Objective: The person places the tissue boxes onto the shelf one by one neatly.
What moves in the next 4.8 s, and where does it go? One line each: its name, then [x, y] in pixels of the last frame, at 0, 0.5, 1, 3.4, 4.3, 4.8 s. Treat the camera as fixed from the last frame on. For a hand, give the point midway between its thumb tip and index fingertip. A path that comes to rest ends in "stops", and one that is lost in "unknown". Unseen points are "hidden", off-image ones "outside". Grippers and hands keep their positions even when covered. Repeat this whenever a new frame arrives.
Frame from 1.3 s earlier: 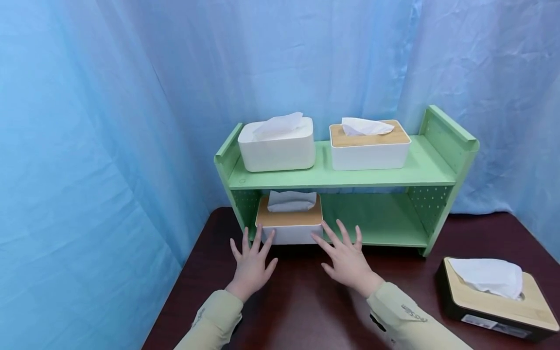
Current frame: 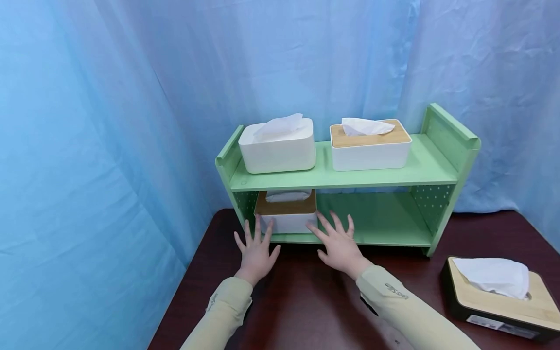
black tissue box with wooden lid: [501, 296] [501, 296] [501, 296] hidden [412, 281] [397, 281]
left hand: [281, 231] [293, 240] [309, 250] [398, 262] [396, 279] [383, 283]
right hand: [317, 236] [325, 244] [352, 258] unknown

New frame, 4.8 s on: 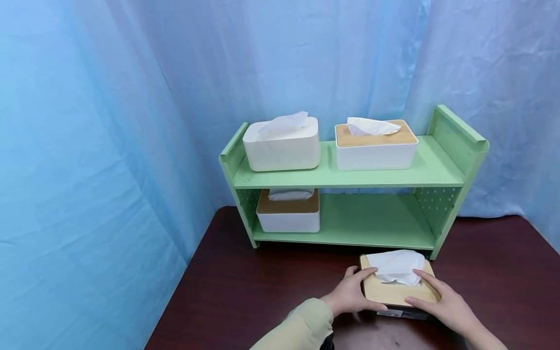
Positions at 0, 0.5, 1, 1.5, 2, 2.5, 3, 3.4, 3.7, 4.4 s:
black tissue box with wooden lid: [399, 283] [391, 286] [384, 290] [381, 282] [375, 257] [372, 250] [372, 243] [371, 234] [370, 230] [370, 229]
left hand: [385, 285] [372, 289] [365, 294] [361, 287] [357, 264] [355, 255] [356, 247] [355, 236] [354, 232] [357, 260]
right hand: [414, 282] [410, 291] [403, 295] [398, 288] [395, 264] [391, 255] [391, 246] [388, 235] [388, 232] [395, 258]

